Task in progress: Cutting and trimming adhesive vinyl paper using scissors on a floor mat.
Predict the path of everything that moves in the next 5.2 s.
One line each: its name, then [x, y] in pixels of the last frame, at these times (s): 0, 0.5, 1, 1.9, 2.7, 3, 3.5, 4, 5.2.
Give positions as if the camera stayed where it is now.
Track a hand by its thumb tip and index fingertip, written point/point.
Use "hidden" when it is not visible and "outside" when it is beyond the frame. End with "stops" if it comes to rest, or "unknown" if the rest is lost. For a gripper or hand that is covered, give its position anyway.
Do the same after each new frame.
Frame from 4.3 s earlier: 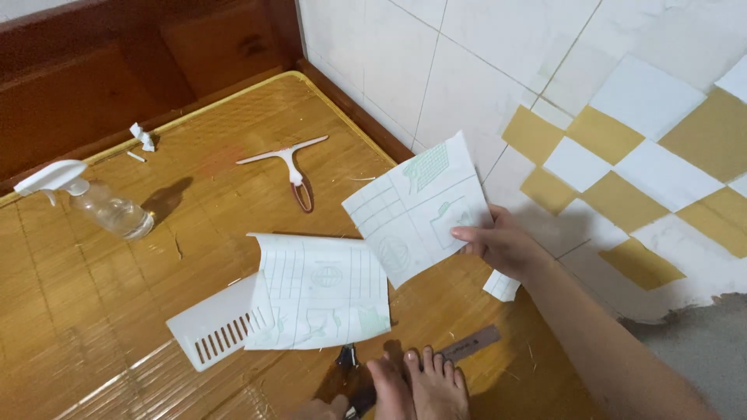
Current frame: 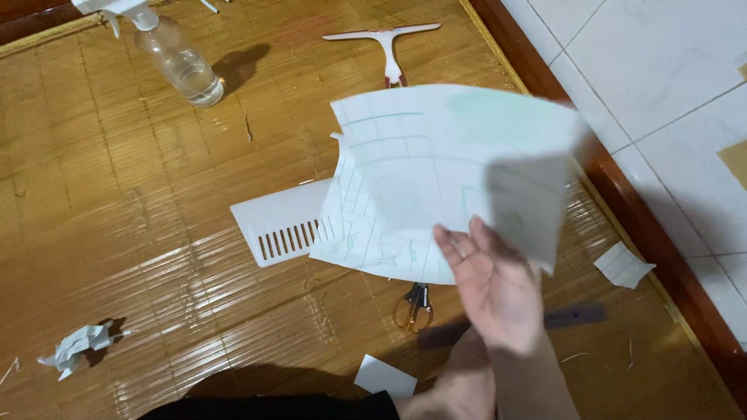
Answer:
orange-handled scissors: [416, 301] [416, 301] [416, 301] [367, 329] [249, 190] [279, 203] [347, 239] [344, 242] [340, 245]
white vinyl piece with green-printed backing: [455, 175] [489, 118] [436, 126] [399, 100] [353, 151] [376, 149] [386, 142] [375, 164] [368, 175]
right hand: [483, 224]/[486, 228] [547, 196]/[532, 202] [478, 176]/[494, 148] [435, 135]/[431, 133] [430, 157]/[418, 140] [401, 176]/[401, 172] [405, 176]/[404, 171] [393, 198]/[395, 195] [388, 203]/[391, 200]

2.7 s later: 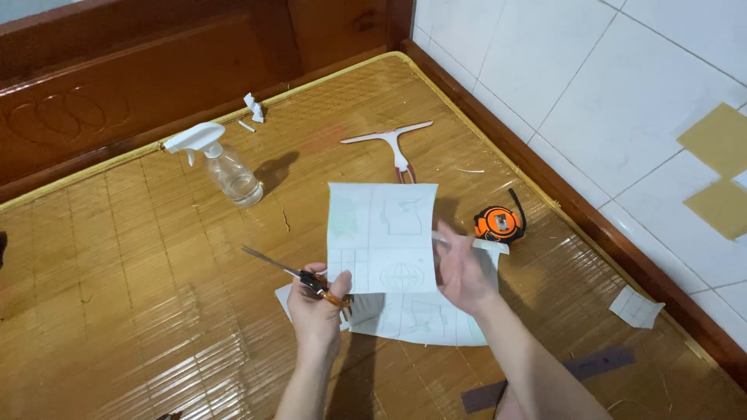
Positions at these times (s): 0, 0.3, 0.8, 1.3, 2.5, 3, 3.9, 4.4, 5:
orange-handled scissors: [308, 281] [330, 289] [388, 314] [386, 317] [382, 320] [379, 318] [384, 319] [384, 325] [386, 331]
white vinyl piece with green-printed backing: [382, 238] [397, 233] [404, 226] [397, 245] [391, 254] [388, 255] [390, 264] [388, 269] [386, 273]
left hand: [345, 277]/[327, 267] [362, 293]/[347, 277] [405, 327]/[388, 328] [405, 327]/[384, 343] [399, 333]/[384, 346] [396, 334]/[382, 338] [399, 335]/[386, 340] [402, 330]/[381, 345] [400, 323]/[387, 352]
right hand: [445, 237]/[432, 223] [421, 253]/[420, 250] [424, 253]/[423, 249] [416, 272]/[416, 270] [411, 277]/[413, 274] [409, 281]/[411, 278] [412, 264]/[414, 267] [406, 270]/[411, 271] [395, 272]/[410, 273]

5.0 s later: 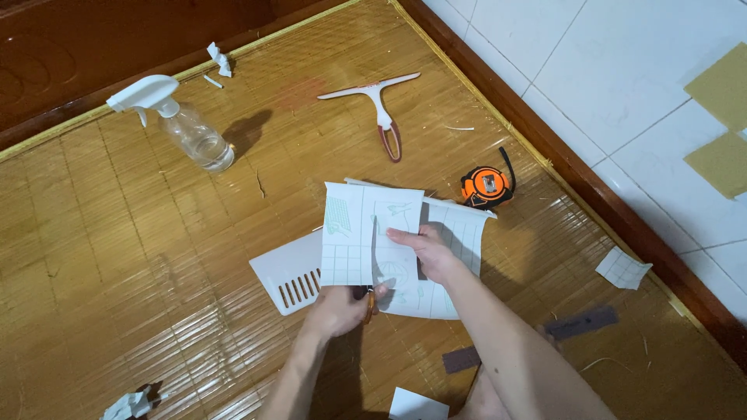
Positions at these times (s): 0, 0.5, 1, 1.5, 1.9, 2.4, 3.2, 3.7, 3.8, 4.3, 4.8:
orange-handled scissors: [370, 296] [370, 294] [369, 277] [374, 275] [368, 270] [360, 265] [336, 254] [337, 257] [335, 254] [350, 260] [339, 255]
white vinyl piece with green-printed backing: [373, 236] [369, 241] [366, 250] [369, 256] [381, 259] [389, 260] [372, 249] [377, 255] [381, 256] [386, 255] [393, 249]
left hand: [386, 287]/[374, 315] [387, 283]/[376, 311] [383, 281]/[375, 286] [377, 277]/[380, 288] [385, 276]/[378, 288] [379, 275]/[366, 289] [362, 255]/[354, 245] [371, 269]/[356, 250] [369, 267]/[355, 248] [379, 270]/[351, 240] [377, 266]/[349, 240]
right hand: [383, 234]/[399, 235] [379, 241]/[397, 240] [377, 246]/[397, 244] [384, 233]/[399, 235] [378, 241]/[397, 240] [375, 251]/[384, 249] [395, 251]/[390, 252] [374, 259]/[376, 228] [379, 251]/[380, 231] [374, 252]/[384, 218] [383, 246]/[388, 216]

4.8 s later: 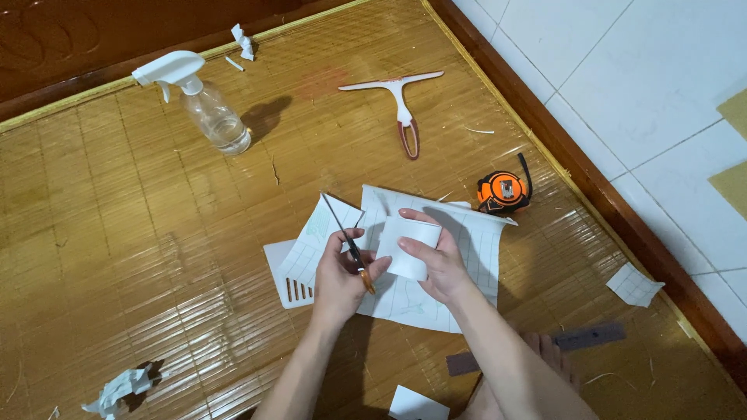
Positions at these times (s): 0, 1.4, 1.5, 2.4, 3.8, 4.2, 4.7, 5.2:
orange-handled scissors: [353, 249] [316, 241] [315, 242] [319, 243] [324, 241] [319, 240] [313, 244] [338, 243]
white vinyl piece with green-printed backing: [407, 247] [414, 235] [414, 235] [407, 233] [401, 240] [401, 239] [395, 238] [406, 234]
left hand: [391, 262]/[363, 235] [377, 253]/[340, 225] [376, 253]/[339, 225] [376, 251]/[341, 235] [377, 253]/[348, 246] [376, 249]/[347, 244] [368, 246]/[338, 245] [380, 255]/[354, 249]
right hand: [398, 243]/[403, 213] [402, 233]/[411, 210] [402, 235]/[411, 211] [400, 230]/[407, 211] [392, 225]/[396, 214] [392, 225]/[413, 187] [392, 234]/[392, 214] [403, 223]/[410, 203]

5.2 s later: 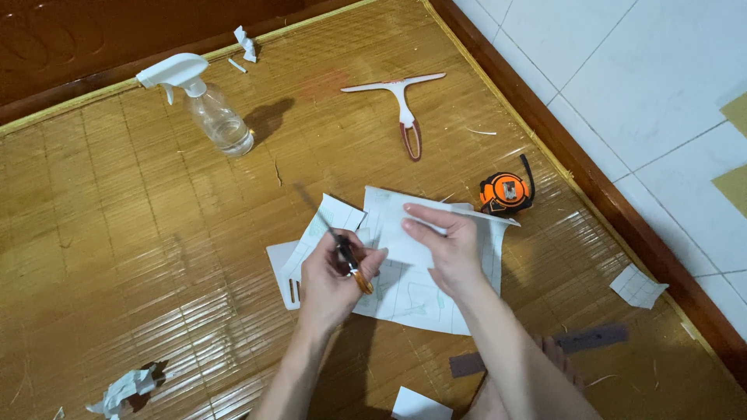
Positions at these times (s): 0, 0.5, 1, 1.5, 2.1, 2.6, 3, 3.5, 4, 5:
orange-handled scissors: [341, 245] [391, 270] [393, 271] [390, 271] [388, 267] [387, 263] [382, 262] [378, 258] [352, 244] [314, 227]
white vinyl piece with green-printed backing: [409, 236] [438, 219] [439, 221] [438, 220] [430, 228] [424, 233] [417, 239] [413, 239] [408, 292] hidden
left hand: [383, 257]/[357, 251] [405, 294]/[393, 286] [403, 298]/[393, 290] [403, 295]/[396, 288] [401, 291]/[395, 281] [399, 287]/[394, 278] [398, 283]/[391, 275] [398, 281]/[386, 279] [374, 263]/[368, 250] [337, 239]/[323, 232]
right hand: [406, 225]/[413, 205] [432, 214]/[442, 195] [434, 215]/[443, 196] [432, 215]/[441, 195] [426, 220]/[435, 202] [417, 226]/[424, 207] [407, 232]/[414, 213] [403, 230]/[410, 211] [428, 301]/[420, 276] [504, 348]/[524, 331]

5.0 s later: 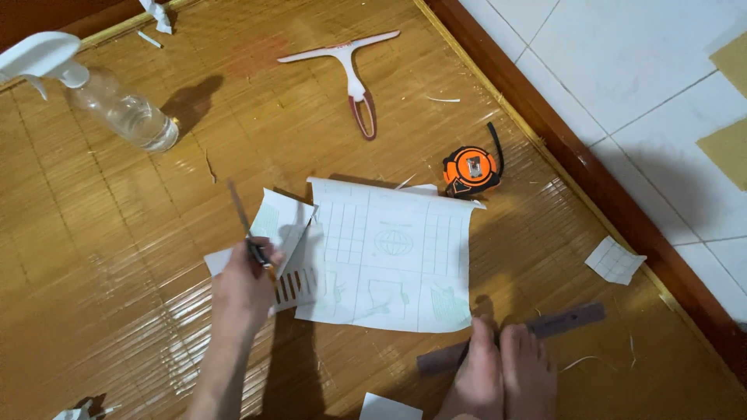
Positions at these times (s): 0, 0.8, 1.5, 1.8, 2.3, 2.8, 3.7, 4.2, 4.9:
orange-handled scissors: [252, 243] [226, 238] [302, 254] [304, 246] [270, 243] [272, 249] [258, 249] [251, 248] [258, 255]
white vinyl strip with green-printed backing: [280, 229] [289, 208] [361, 253] [371, 277] [376, 240] [378, 222] [383, 220] [376, 215] [381, 219]
left hand: [281, 255]/[266, 246] [269, 255]/[235, 237] [337, 296]/[316, 254] [330, 289]/[316, 249] [311, 262]/[293, 230] [322, 263]/[295, 241] [315, 260]/[289, 243] [304, 255]/[279, 241] [318, 265]/[284, 242]
right hand: [478, 351]/[499, 332] [363, 242]/[375, 200] [365, 236]/[338, 211] [334, 284]/[320, 231] [335, 275]/[351, 215] [345, 252]/[370, 188] [371, 234]/[394, 177] [360, 222]/[359, 196] [340, 243]/[350, 204]

